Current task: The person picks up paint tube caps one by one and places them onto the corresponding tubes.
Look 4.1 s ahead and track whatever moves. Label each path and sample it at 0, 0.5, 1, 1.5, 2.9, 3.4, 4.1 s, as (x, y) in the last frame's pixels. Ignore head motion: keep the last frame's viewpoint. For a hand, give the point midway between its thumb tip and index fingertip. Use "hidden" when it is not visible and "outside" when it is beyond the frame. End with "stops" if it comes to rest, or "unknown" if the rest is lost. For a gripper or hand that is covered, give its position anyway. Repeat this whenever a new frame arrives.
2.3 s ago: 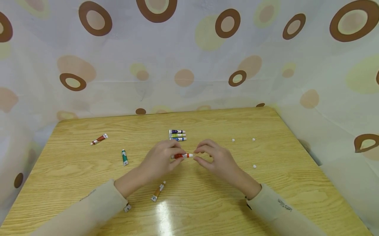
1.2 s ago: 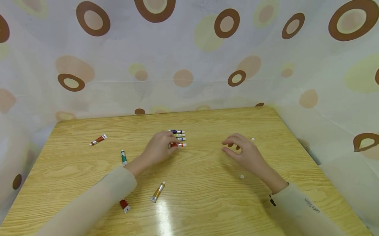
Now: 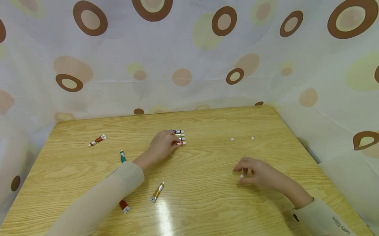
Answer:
small white cap: (242, 176) (241, 177) (241, 178) (238, 171) (229, 159) (226, 157) (222, 159)
left hand: (185, 144) (184, 144) (184, 144) (182, 143) (171, 161) (167, 177) (166, 188)
right hand: (239, 175) (240, 179) (240, 179) (239, 171) (230, 159) (228, 157) (224, 158)

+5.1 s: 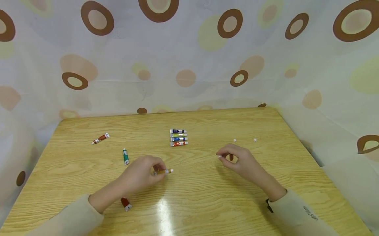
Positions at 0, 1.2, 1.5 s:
ochre paint tube: (164, 172) (170, 160) (171, 156)
small white cap: (219, 156) (211, 155) (208, 154)
left hand: (171, 172) (179, 160) (181, 156)
right hand: (221, 156) (214, 154) (212, 153)

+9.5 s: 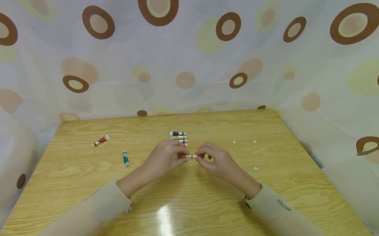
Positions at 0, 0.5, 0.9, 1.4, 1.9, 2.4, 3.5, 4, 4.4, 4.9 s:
ochre paint tube: (186, 157) (187, 156) (188, 156) (187, 155) (181, 149) stops
small white cap: (195, 156) (196, 156) (195, 156) (195, 155) (189, 149) stops
left hand: (193, 157) (194, 157) (193, 156) (192, 156) (188, 150) stops
right hand: (200, 157) (201, 157) (200, 156) (202, 155) (213, 150) (231, 151) (252, 168) (253, 169) (252, 169) (249, 167)

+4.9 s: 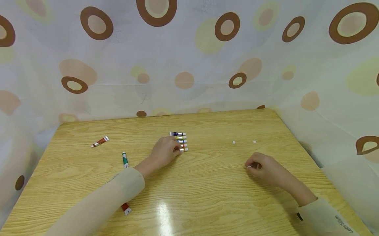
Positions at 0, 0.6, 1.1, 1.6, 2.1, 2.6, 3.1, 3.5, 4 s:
green paint tube: (126, 160) (126, 160) (126, 160) (126, 160) (126, 160) (124, 156) (126, 156) (127, 154) (141, 149)
small white cap: (249, 167) (243, 162) (237, 156) (233, 154) (231, 153) (230, 153) (229, 153) (229, 152) (225, 151)
left hand: (186, 150) (183, 149) (171, 149) (153, 147) (138, 149) (134, 154) (135, 156) (138, 154) (151, 149)
right hand: (249, 167) (243, 162) (237, 157) (234, 154) (233, 154) (232, 154) (232, 153) (231, 153) (227, 151)

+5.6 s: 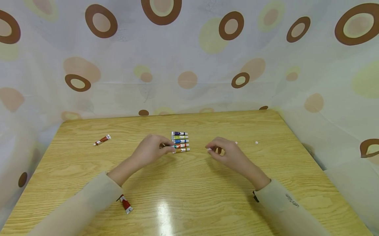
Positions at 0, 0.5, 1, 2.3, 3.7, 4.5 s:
green paint tube: (169, 147) (170, 146) (172, 150) (179, 151) (181, 153) (182, 154)
small white cap: (209, 149) (206, 149) (203, 148) (195, 150) (190, 153) (191, 154)
left hand: (180, 148) (178, 146) (180, 150) (186, 152) (190, 154) (190, 155)
right hand: (210, 149) (208, 149) (205, 147) (199, 149) (195, 153) (195, 154)

